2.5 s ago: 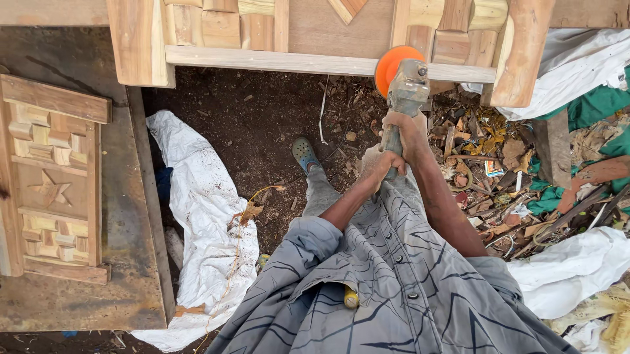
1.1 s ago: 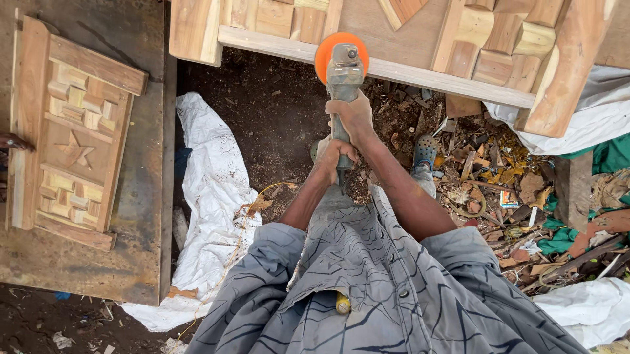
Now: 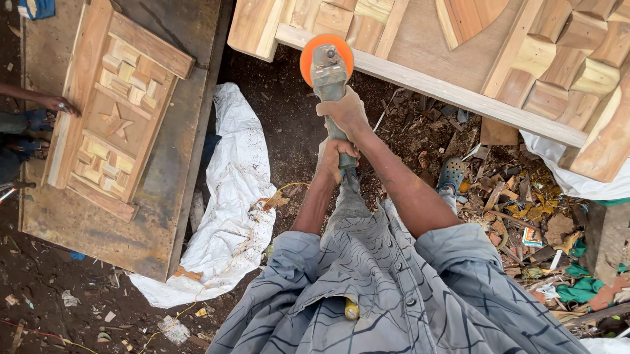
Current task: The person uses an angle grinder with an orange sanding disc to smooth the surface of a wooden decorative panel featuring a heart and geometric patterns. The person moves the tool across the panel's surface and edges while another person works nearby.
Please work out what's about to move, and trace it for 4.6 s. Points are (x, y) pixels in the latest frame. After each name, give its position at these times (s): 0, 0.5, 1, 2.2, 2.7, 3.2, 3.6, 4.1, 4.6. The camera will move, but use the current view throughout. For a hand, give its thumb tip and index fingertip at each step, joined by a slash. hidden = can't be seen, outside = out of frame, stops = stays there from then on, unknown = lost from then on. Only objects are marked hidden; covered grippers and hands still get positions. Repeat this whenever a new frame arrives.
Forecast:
angle grinder with orange sanding disc: (331, 87) (392, 80) (308, 93) (353, 110) (470, 102) (456, 95) (598, 96) outside outside
left hand: (351, 148)/(351, 150) (395, 144)/(400, 156) (334, 147)/(335, 149) (382, 149)/(383, 152) (452, 171)/(455, 179) (450, 170)/(451, 171) (554, 180)/(555, 187) outside outside
right hand: (322, 110)/(330, 98) (369, 106)/(373, 97) (294, 115)/(299, 104) (341, 133)/(347, 130) (449, 127)/(448, 128) (448, 117)/(453, 104) (599, 109)/(604, 99) outside outside

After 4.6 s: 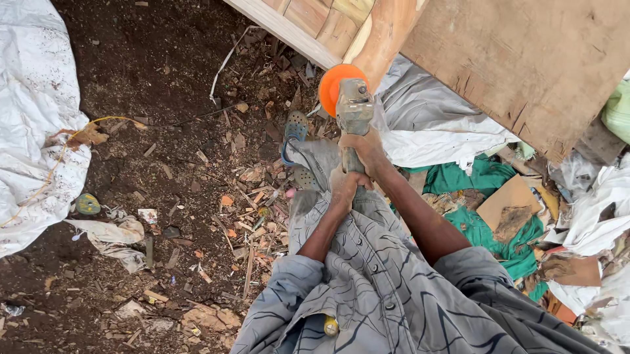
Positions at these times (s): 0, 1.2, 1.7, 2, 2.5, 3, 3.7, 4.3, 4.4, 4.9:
angle grinder with orange sanding disc: (353, 116) (379, 45) (358, 90) (345, 174) (335, 144) (296, 201) (281, 206) (295, 162) (290, 193) (341, 100)
left hand: (362, 178)/(366, 182) (432, 100)/(425, 96) (420, 139)/(413, 132) (414, 192)/(411, 190) (399, 184)/(387, 179) (367, 220)/(367, 214) (350, 211)/(355, 204) (365, 191)/(361, 182) (357, 203)/(362, 199) (406, 149)/(398, 138)
right hand: (344, 140)/(344, 135) (383, 69)/(381, 63) (361, 125)/(358, 115) (354, 197)/(350, 183) (333, 181)/(333, 175) (302, 231)/(293, 207) (287, 235)/(276, 205) (297, 195)/(293, 173) (294, 222)/(285, 194) (346, 132)/(342, 111)

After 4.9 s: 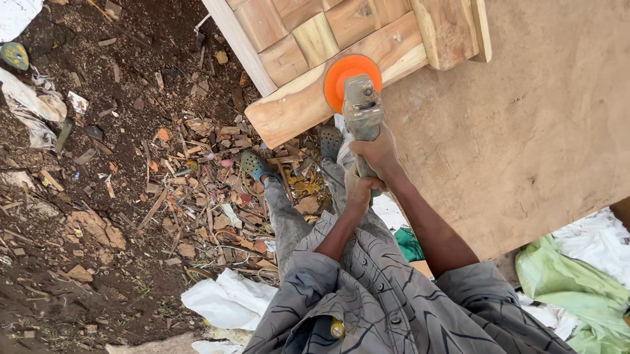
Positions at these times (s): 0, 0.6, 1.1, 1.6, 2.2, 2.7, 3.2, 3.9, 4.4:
angle grinder with orange sanding disc: (362, 115) (412, 65) (377, 109) (358, 112) (256, 158) (352, 95) (386, 64) (338, 133) (307, 141)
left hand: (382, 185)/(380, 173) (420, 136)/(419, 126) (386, 178)/(384, 166) (382, 176)/(377, 164) (302, 197)/(308, 197) (369, 153)/(372, 151) (395, 135)/(395, 129) (359, 195)/(358, 185) (340, 198)/(337, 185)
right hand: (354, 144)/(359, 125) (404, 89)/(406, 76) (367, 132)/(371, 114) (349, 136)/(351, 119) (258, 188)/(264, 159) (346, 116)/(350, 101) (376, 92)/(377, 77) (329, 160)/(334, 145) (298, 168)/(300, 150)

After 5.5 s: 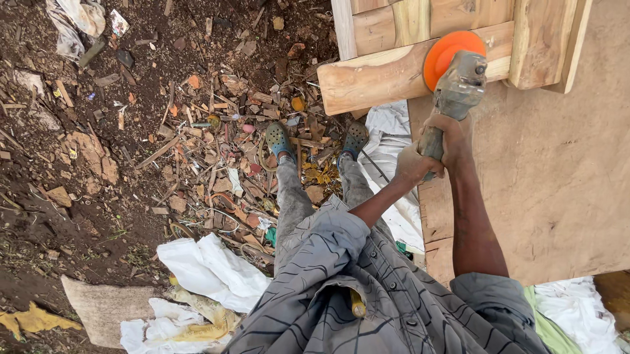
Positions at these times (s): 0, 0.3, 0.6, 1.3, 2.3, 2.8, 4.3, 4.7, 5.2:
angle grinder with orange sanding disc: (455, 95) (328, 118) (348, 152) (346, 115) (463, 121) (357, 153) (321, 140) (363, 104) (452, 99)
left hand: (442, 170)/(434, 153) (358, 180)/(355, 163) (375, 210)/(373, 192) (375, 178)/(374, 165) (454, 188)/(449, 180) (379, 214)/(379, 208) (346, 204)/(352, 203) (375, 176)/(372, 162) (440, 173)/(437, 160)
right hand: (432, 119)/(430, 116) (322, 143)/(333, 116) (343, 179)/(354, 149) (342, 142)/(357, 115) (449, 145)/(451, 140) (348, 177)/(353, 167) (306, 167)/(314, 152) (348, 134)/(352, 122) (432, 125)/(438, 111)

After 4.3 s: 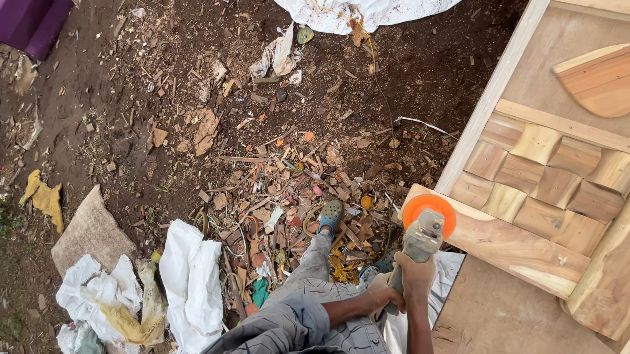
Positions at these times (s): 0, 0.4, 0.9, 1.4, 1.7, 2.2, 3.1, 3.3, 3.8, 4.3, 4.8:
angle grinder with orange sanding disc: (420, 243) (478, 242) (559, 293) (572, 324) (514, 288) (464, 239) (449, 230) (431, 224) (445, 229) (419, 230) (482, 269)
left hand: (404, 308)/(407, 309) (448, 304)/(450, 290) (511, 345)/(512, 331) outside/(514, 352) (471, 339)/(474, 324) (438, 296)/(444, 280) (420, 287)/(426, 277) (416, 289)/(424, 278) (422, 291)/(427, 277) (400, 292)/(406, 278) (438, 316)/(441, 301)
right hand: (400, 255)/(412, 248) (456, 257)/(463, 250) (534, 302)/(542, 294) (547, 329)/(552, 324) (496, 297)/(502, 288) (450, 252)/(457, 245) (429, 242)/(438, 235) (421, 240)/(435, 230) (426, 242)/(437, 234) (406, 241)/(425, 231) (461, 275)/(467, 268)

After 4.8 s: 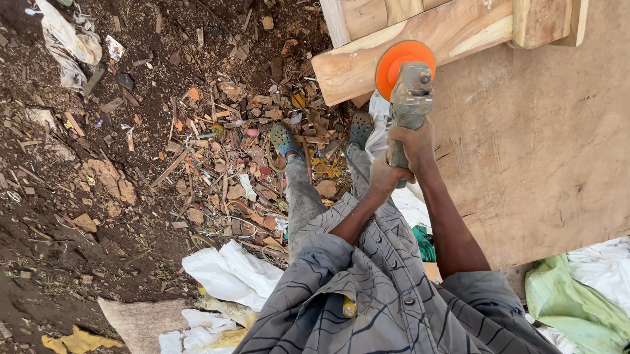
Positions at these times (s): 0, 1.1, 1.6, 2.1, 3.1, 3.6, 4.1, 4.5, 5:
angle grinder with orange sanding disc: (409, 106) (502, 58) (511, 93) (401, 113) (492, 112) (519, 104) (520, 85) (535, 4) outside
left hand: (409, 178)/(404, 162) (488, 135)/(485, 125) (490, 164)/(488, 150) (404, 189)/(397, 175) (213, 91)/(200, 81) (307, 51)/(288, 43) (468, 111)/(461, 105) (463, 53)/(457, 60) outside
right hand: (392, 131)/(394, 119) (491, 83)/(494, 68) (497, 116)/(499, 104) (388, 139)/(393, 122) (481, 109)/(478, 106) (508, 98)/(502, 97) (505, 80)/(502, 78) (528, 0)/(522, 0) outside

